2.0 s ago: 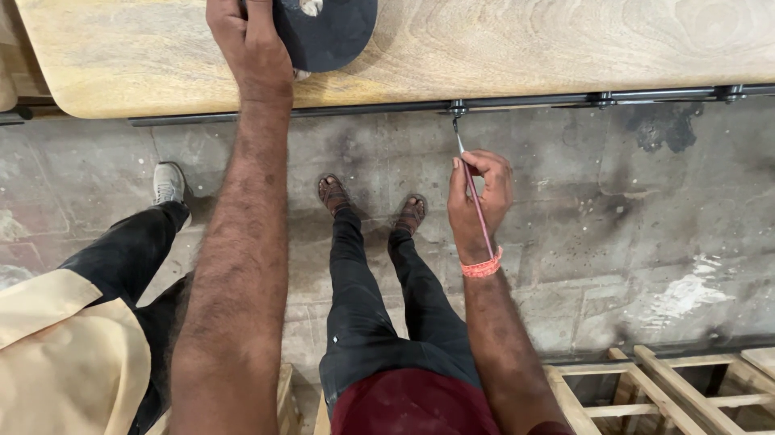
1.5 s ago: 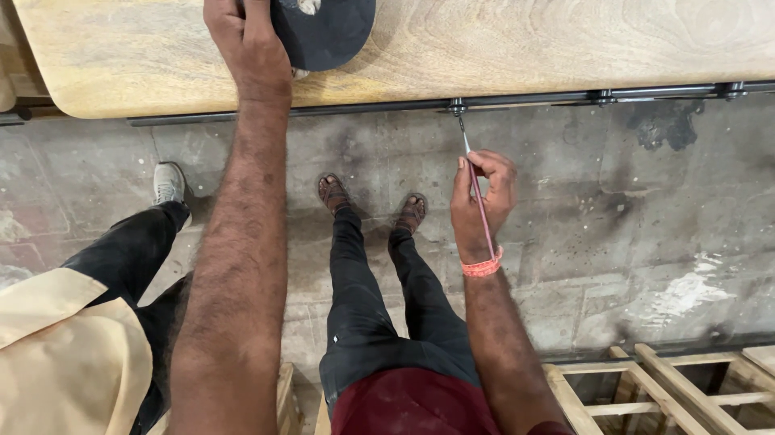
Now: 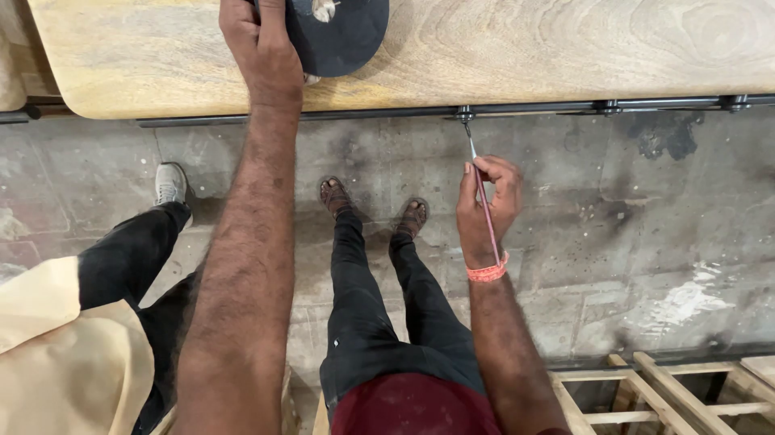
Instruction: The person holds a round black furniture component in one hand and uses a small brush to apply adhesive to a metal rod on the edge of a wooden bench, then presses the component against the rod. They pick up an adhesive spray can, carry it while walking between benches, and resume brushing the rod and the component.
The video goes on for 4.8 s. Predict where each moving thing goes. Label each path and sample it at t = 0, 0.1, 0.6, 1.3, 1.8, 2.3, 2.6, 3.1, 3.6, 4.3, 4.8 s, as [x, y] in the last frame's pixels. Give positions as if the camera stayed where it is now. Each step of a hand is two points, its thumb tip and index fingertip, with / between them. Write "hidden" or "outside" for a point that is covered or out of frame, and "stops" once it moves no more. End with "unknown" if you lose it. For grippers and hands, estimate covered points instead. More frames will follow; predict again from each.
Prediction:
round black disc: [332, 19] [332, 20] [332, 23] [334, 26] [325, 42] [343, 200] [307, 196] [284, 192] [258, 194] [263, 194] [262, 203]
small red-handled paintbrush: [482, 191] [482, 191] [482, 194] [482, 196] [489, 234] [447, 227] [433, 258] [344, 248] [346, 238] [333, 246] [357, 244]
left hand: outside/[276, 6] outside/[275, 11] outside/[278, 10] outside/[281, 13] [280, 21]/[289, 31] [308, 185]/[322, 185] [257, 184]/[273, 178] [232, 172]/[243, 165] [210, 178]/[226, 170] [217, 179]/[229, 172] [211, 187]/[228, 179]
right hand: [468, 165]/[478, 163] [469, 164]/[479, 163] [467, 166]/[477, 165] [469, 166]/[478, 165] [465, 202]/[478, 200] [413, 206]/[421, 195] [383, 230]/[386, 226] [303, 220]/[286, 219] [304, 215]/[285, 215] [294, 223]/[262, 227] [318, 222]/[291, 226]

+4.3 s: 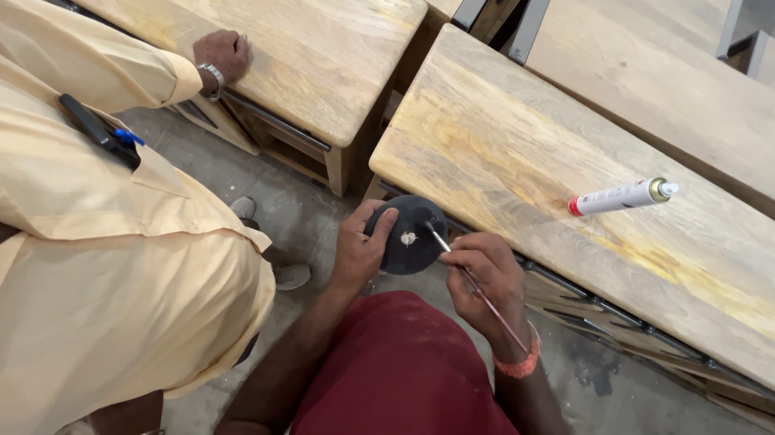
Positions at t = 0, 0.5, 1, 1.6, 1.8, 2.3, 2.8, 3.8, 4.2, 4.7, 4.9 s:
round black disc: [408, 236] [405, 239] [406, 254] [424, 295] [433, 304] [443, 266] [452, 170] [468, 155] [466, 155] [471, 158] [472, 159]
small red-handled paintbrush: [475, 286] [478, 294] [488, 306] [538, 348] [551, 373] [560, 418] [519, 359] [533, 307] stops
left hand: [394, 211]/[395, 211] [391, 213]/[393, 214] [390, 224]/[392, 223] [413, 267]/[413, 266] [427, 277]/[427, 275] [443, 237]/[441, 243] [448, 141]/[444, 154] [469, 121]/[457, 134] [466, 120]/[458, 132] [471, 123]/[465, 134] [470, 124]/[464, 134]
right hand: [450, 262]/[448, 254] [456, 270]/[452, 263] [461, 283]/[463, 279] [511, 328]/[513, 322] [532, 354]/[534, 348] [548, 390]/[550, 383] [507, 333]/[514, 337] [533, 290]/[536, 294] [533, 286]/[536, 291] stops

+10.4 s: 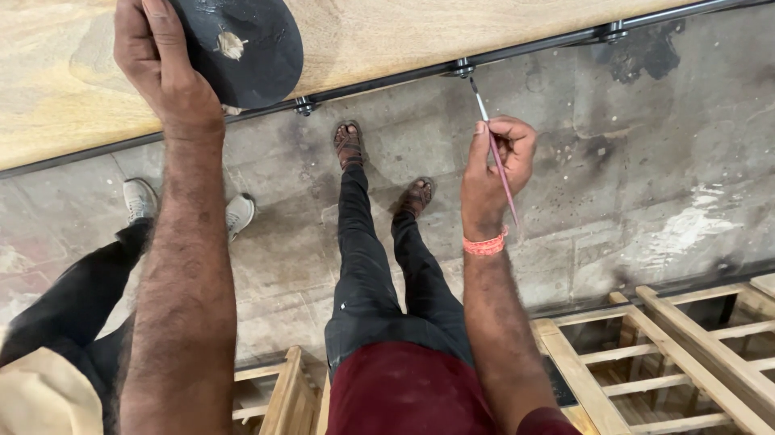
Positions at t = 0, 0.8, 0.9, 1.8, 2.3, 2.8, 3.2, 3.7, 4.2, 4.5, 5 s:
round black disc: [235, 45] [244, 42] [254, 34] [316, 241] [303, 257] [277, 258] [206, 323] [204, 310] [220, 346] [211, 361] [195, 351]
small red-handled paintbrush: [494, 149] [502, 164] [500, 194] [395, 203] [264, 203] [207, 247] [155, 340] [159, 342] [197, 384] [187, 398] [173, 391]
left hand: [152, 5]/[179, 25] outside/[191, 23] outside/[204, 24] [264, 238]/[286, 220] [245, 247]/[274, 225] [219, 253]/[243, 233] [164, 338]/[174, 311] [164, 336]/[173, 309] [193, 379]/[196, 352] [183, 391]/[182, 364] [167, 383]/[166, 356]
right hand: [479, 126]/[492, 127] [487, 140]/[501, 141] [484, 165]/[495, 167] [365, 201]/[352, 185] [322, 194]/[317, 159] [306, 228]/[278, 202] [302, 187]/[285, 149] outside outside outside [127, 101]/outside

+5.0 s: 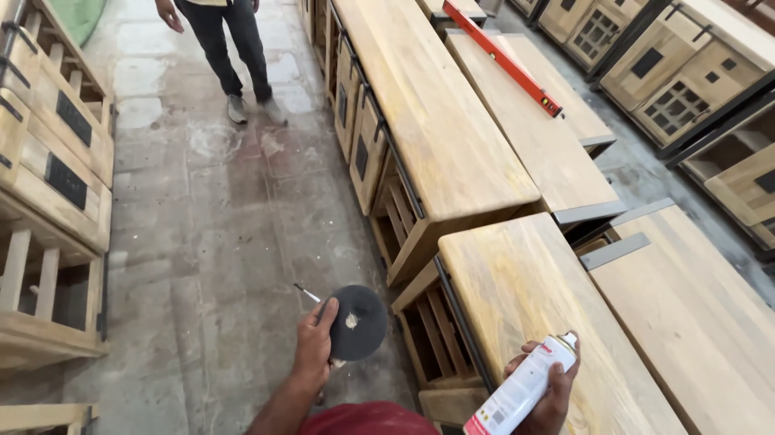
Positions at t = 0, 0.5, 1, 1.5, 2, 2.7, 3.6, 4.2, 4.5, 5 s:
round black disc: [354, 321] [356, 324] [368, 330] [370, 335] [372, 341] [383, 345] [388, 366] [406, 374] stops
small red-handled paintbrush: [317, 300] [320, 301] [335, 305] [338, 307] [339, 312] [357, 305] [370, 319] [391, 327] [396, 327] [397, 328]
white spray can with red base: [523, 389] [499, 385] [499, 397] [493, 403] [464, 382] [451, 369] [472, 412] [458, 404] [453, 400] [449, 401]
left hand: [332, 301]/[345, 299] [335, 302]/[348, 301] [351, 307]/[363, 308] [353, 309]/[366, 311] [356, 316]/[366, 318] [375, 316]/[380, 321] [385, 336]/[389, 342] [407, 347]/[404, 349] [411, 348]/[410, 349] [412, 348]/[410, 349]
right hand: [560, 364]/[571, 335] [561, 396]/[565, 350] [573, 424]/[575, 387] [560, 434]/[562, 391] [524, 417]/[533, 374] [497, 428]/[518, 384] [431, 411]/[466, 382] [419, 410]/[451, 381] [416, 409]/[445, 378] [414, 407]/[443, 376]

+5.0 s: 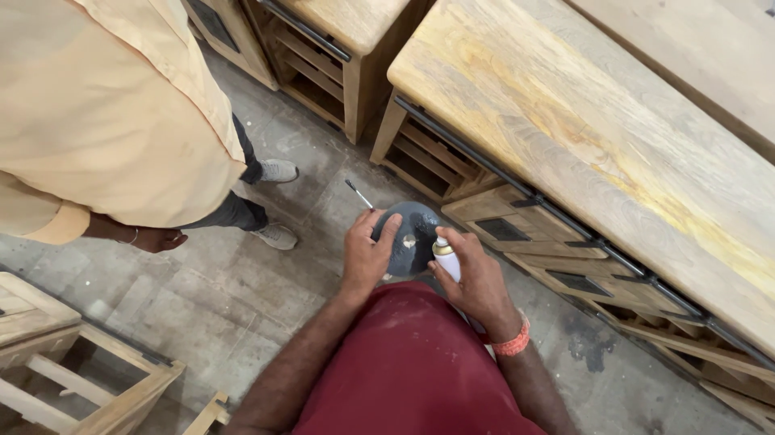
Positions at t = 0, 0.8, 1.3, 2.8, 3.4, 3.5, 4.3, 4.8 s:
round black disc: [408, 238] [409, 240] [409, 244] [388, 217] [401, 228] [400, 228] [422, 281] [433, 262]
small red-handled paintbrush: [369, 205] [371, 205] [372, 210] [340, 194] [360, 201] [358, 200] [402, 227] [528, 273]
white spray can with red base: [457, 277] [461, 272] [463, 277] [682, 206] [686, 140] stops
left hand: [397, 217]/[396, 214] [398, 217]/[398, 215] [398, 221]/[398, 218] [369, 198]/[373, 198] [384, 208]/[389, 207] [383, 205]/[389, 204] [419, 244]/[432, 238] [421, 235]/[421, 233]
right hand: [430, 267]/[442, 226] [433, 265]/[446, 226] [436, 269]/[449, 233] [650, 182]/[722, 184] [610, 183]/[662, 184] [603, 192]/[649, 197] [431, 266]/[420, 253] [520, 276]/[526, 271]

